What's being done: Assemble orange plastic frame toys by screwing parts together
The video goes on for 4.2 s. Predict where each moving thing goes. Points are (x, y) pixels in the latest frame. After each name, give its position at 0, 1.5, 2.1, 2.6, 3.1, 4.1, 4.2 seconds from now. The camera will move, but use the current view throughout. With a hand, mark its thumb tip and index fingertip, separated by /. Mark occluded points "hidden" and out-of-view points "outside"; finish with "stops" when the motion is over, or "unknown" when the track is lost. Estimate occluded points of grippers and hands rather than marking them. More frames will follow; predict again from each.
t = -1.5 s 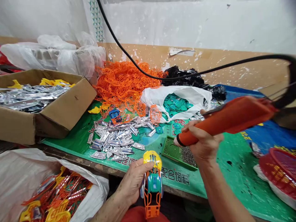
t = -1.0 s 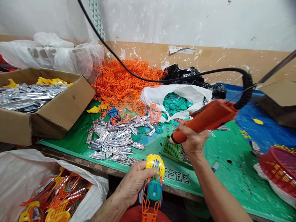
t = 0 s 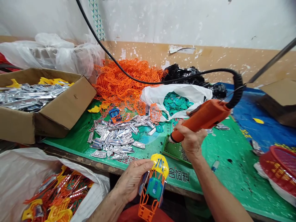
orange electric screwdriver: (203, 119) hidden hidden (242, 118) (274, 97) stops
orange toy car body with yellow nose: (154, 187) (154, 188) (154, 188) (151, 183) (134, 182) (91, 204) (70, 205)
left hand: (157, 162)/(161, 167) (158, 162)/(159, 166) (158, 161)/(160, 166) (150, 156)/(155, 161) (148, 169)/(147, 169) (66, 204)/(91, 192) outside/(57, 202)
right hand: (177, 124)/(183, 122) (177, 153)/(187, 129) (178, 153)/(189, 129) (203, 120)/(212, 115) (171, 146)/(178, 126) unknown

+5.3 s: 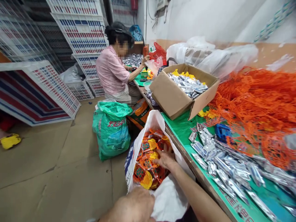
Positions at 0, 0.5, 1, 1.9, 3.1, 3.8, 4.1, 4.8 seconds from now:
right hand: (152, 161)/(155, 153) (150, 169)/(151, 158) (238, 189)/(226, 186) unknown

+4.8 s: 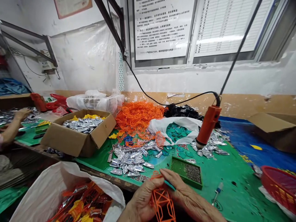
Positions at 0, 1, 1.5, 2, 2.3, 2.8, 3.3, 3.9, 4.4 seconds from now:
orange plastic lattice frame: (162, 200) (170, 190) (164, 190) (159, 178) (158, 179) (158, 181) (158, 181) (161, 182) (159, 180)
teal plastic canopy piece: (169, 184) (172, 177) (168, 178) (171, 179) (164, 178) (163, 180) (163, 181) (168, 180) (164, 181)
left hand: (164, 180)/(165, 176) (170, 170)/(169, 174) (169, 176)/(168, 178) (156, 165)/(159, 164) (157, 167)/(159, 164) (156, 168)/(159, 165) (156, 168)/(158, 166) (159, 169)/(162, 170) (159, 170)/(161, 170)
right hand: (166, 189)/(160, 170) (176, 178)/(165, 171) (165, 183)/(165, 179) (171, 183)/(169, 173) (165, 183)/(162, 170) (164, 184)/(161, 173) (164, 186)/(161, 172) (168, 184)/(166, 173) (163, 186)/(162, 172)

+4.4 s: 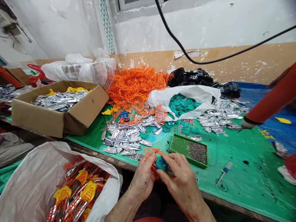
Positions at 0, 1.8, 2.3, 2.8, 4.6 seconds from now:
orange plastic lattice frame: (155, 162) hidden hidden (102, 178) hidden
teal plastic canopy piece: (162, 163) hidden hidden (115, 173) (148, 169)

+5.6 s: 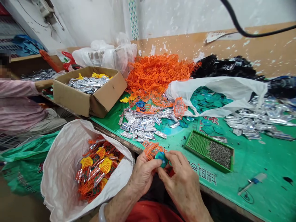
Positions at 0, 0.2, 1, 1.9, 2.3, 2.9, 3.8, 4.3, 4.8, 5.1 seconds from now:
orange electric screwdriver: (268, 111) (268, 111) (268, 111) (268, 111) (268, 111) outside (249, 99) (246, 103) (244, 103) (242, 104)
orange plastic lattice frame: (156, 157) (154, 157) (157, 156) (158, 155) (160, 158) (163, 163) (171, 167) (174, 166) stops
teal plastic canopy piece: (161, 160) (159, 159) (161, 157) (161, 157) (161, 155) (164, 161) (173, 165) (175, 164) stops
left hand: (162, 160)/(160, 148) (163, 162)/(159, 149) (167, 160)/(163, 151) (164, 156)/(162, 148) (165, 154)/(162, 146) (167, 160)/(166, 152) (177, 164)/(177, 160) (178, 164)/(179, 160) (178, 164)/(179, 159) (179, 162)/(179, 157)
right hand: (161, 162)/(161, 155) (161, 167)/(162, 155) (161, 165)/(162, 155) (162, 169)/(164, 153) (203, 165)/(203, 155) (284, 91)/outside (213, 110)/(228, 94) (211, 111)/(225, 98) (210, 112)/(221, 101) (209, 112)/(221, 101)

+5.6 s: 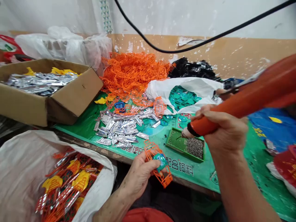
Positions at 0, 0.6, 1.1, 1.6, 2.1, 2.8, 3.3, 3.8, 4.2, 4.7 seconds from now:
orange electric screwdriver: (245, 102) (215, 141) (211, 141) (216, 144) (230, 145) (229, 104) (218, 105) (215, 106) (212, 104) (274, 101)
left hand: (162, 162)/(162, 156) (161, 163)/(162, 155) (160, 163)/(159, 157) (162, 167)/(162, 161) (162, 168)/(165, 159) (165, 167)/(166, 162) (162, 164)/(161, 156) (161, 164)/(160, 156) (162, 162)/(162, 155) (161, 160)/(161, 151)
right hand: (204, 113)/(213, 100) (189, 145)/(208, 126) (182, 147)/(199, 125) (179, 151)/(195, 123) (176, 154)/(191, 129) (197, 112)/(201, 113) (190, 112)/(195, 111) (189, 113)/(192, 114) (187, 113)/(191, 108) (212, 118)/(218, 108)

